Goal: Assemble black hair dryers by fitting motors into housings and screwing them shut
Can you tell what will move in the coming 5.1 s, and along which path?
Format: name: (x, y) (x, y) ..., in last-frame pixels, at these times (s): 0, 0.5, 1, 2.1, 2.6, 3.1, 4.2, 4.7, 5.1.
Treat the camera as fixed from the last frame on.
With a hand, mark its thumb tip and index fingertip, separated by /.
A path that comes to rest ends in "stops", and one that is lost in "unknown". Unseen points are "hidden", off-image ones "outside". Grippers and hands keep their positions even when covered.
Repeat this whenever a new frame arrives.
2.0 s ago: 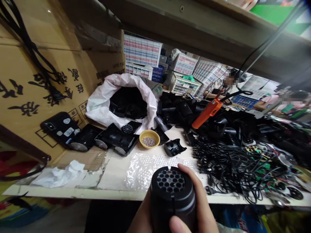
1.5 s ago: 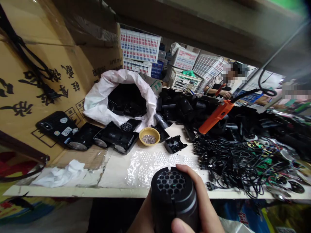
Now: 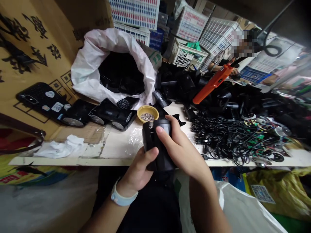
black dryer body with motor and cord: (153, 146) (151, 136) (147, 126) (140, 138) (138, 140) (140, 140) (137, 145) (143, 154) (144, 159)
black housing half shell: (165, 144) (159, 132) hidden (175, 111) (177, 104) hidden (178, 104) stops
black housing half shell: (179, 120) (179, 120) (179, 120) (179, 120) (179, 120) (177, 108) (147, 141) (151, 154) (154, 163)
left hand: (157, 146)/(164, 136) (150, 123)/(159, 123) (148, 120)/(153, 116) (134, 141)/(139, 132) (128, 141)/(135, 132) (131, 144)/(139, 131) (145, 165)/(151, 139) unknown
right hand: (158, 126)/(162, 116) (149, 107)/(153, 115) unknown

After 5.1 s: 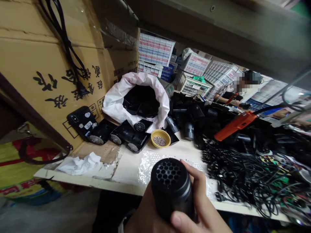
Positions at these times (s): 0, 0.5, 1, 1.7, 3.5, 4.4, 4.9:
black dryer body with motor and cord: (168, 189) (153, 153) (159, 158) (160, 160) outside (165, 211) (137, 158)
black housing half shell: (182, 195) (158, 149) (163, 154) (164, 156) (217, 228) (171, 207) (141, 152)
right hand: (174, 207)/(179, 159) (167, 175)/(166, 173) (174, 178)/(171, 176) (173, 183)/(171, 188) (224, 187)/(187, 222) (160, 180)/(159, 178) (148, 174)/(149, 183)

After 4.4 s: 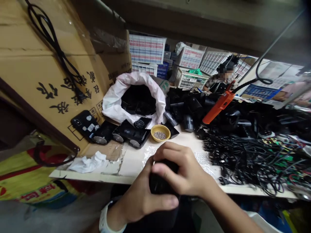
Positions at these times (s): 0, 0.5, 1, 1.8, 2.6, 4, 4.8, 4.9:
black dryer body with motor and cord: (163, 188) (137, 150) (145, 158) (159, 163) (160, 167) (156, 169) stops
black housing half shell: (168, 184) (141, 145) (147, 156) (160, 161) (161, 166) (158, 167) stops
left hand: (175, 197)/(172, 159) (130, 139)/(136, 139) (138, 158)/(138, 140) (161, 158)/(150, 148) (166, 167)/(155, 147) (154, 166)/(150, 148) (151, 161)/(145, 147) (151, 161)/(145, 147)
right hand: (155, 161)/(156, 162) (148, 162)/(151, 170) (159, 133)/(160, 137) (159, 142)/(161, 145) (158, 160)/(153, 148) (154, 135)/(156, 136) (161, 148)/(164, 151) (161, 149)/(165, 151)

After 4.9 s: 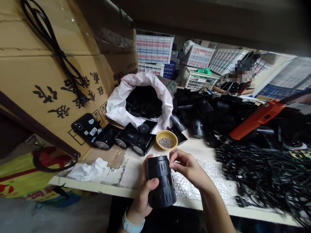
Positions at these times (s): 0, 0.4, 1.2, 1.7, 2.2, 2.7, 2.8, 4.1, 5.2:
black dryer body with motor and cord: (161, 182) (160, 185) (157, 177) (156, 177) (157, 177) (159, 175) (159, 175) (164, 186) (166, 184)
black housing half shell: (163, 181) (162, 183) (159, 176) (158, 175) (159, 175) (160, 173) (160, 172) (166, 184) (168, 183)
orange electric screwdriver: (257, 120) (257, 120) (257, 120) (257, 120) (257, 120) (257, 120) (257, 120) (245, 138) (234, 154)
left hand: (156, 177)/(149, 156) (155, 181)/(150, 156) (151, 171)/(153, 156) (151, 172)/(157, 158) (151, 176)/(152, 157) (156, 168)/(147, 155) (157, 168)/(148, 156) (163, 179)/(157, 160) (167, 180)/(162, 160)
right hand: (168, 164)/(172, 164) (163, 143)/(164, 145) (174, 183)/(177, 183) (171, 167)/(174, 165) (161, 143)/(164, 144) (164, 177)/(165, 180) (164, 189)/(163, 193) (212, 153)/(209, 147) (196, 161)/(196, 156)

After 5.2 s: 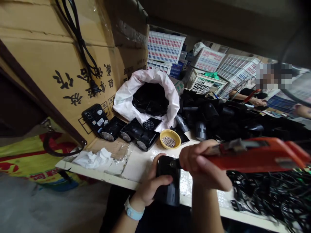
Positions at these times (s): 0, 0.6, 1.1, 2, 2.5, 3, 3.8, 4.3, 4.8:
black dryer body with motor and cord: (168, 180) (165, 176) (163, 172) (163, 180) (161, 179) (157, 174) (158, 173) (156, 172) (150, 170)
black housing half shell: (170, 179) (166, 175) (164, 167) (165, 179) (163, 178) (158, 173) (160, 172) (158, 171) (152, 169)
orange electric screwdriver: (245, 157) (253, 199) (239, 186) (255, 167) (268, 156) (260, 180) (245, 199) (240, 183) (237, 173)
left hand: (169, 176)/(165, 157) (167, 168)/(162, 154) (166, 166)/(164, 156) (160, 177)/(168, 165) (153, 172)/(167, 166) (149, 169)/(159, 153) (154, 165)/(167, 167) (154, 160)/(166, 165) (140, 161)/(159, 160)
right hand: (206, 160)/(208, 155) (200, 193)/(203, 189) (183, 206)/(190, 197) (194, 156)/(200, 156) (218, 147)/(220, 145) (216, 161)/(217, 160) (190, 175)/(195, 174) unknown

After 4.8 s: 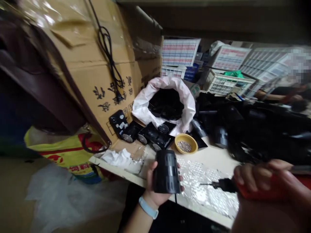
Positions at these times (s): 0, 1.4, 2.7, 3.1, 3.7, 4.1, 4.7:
black dryer body with motor and cord: (167, 172) (169, 174) (138, 176) (141, 172) (147, 165) stops
black housing half shell: (169, 170) (171, 172) (140, 174) (143, 170) (149, 163) stops
orange electric screwdriver: (272, 188) hidden hidden (294, 125) stops
black plastic handle: hidden hidden hidden (149, 106) (179, 112) (166, 166) (159, 161)
left hand: (158, 162)/(175, 162) (159, 166)/(173, 166) (124, 176)/(144, 167) (129, 169)/(142, 160) (137, 164)/(141, 156) (135, 163)/(146, 156) (147, 161)/(145, 152)

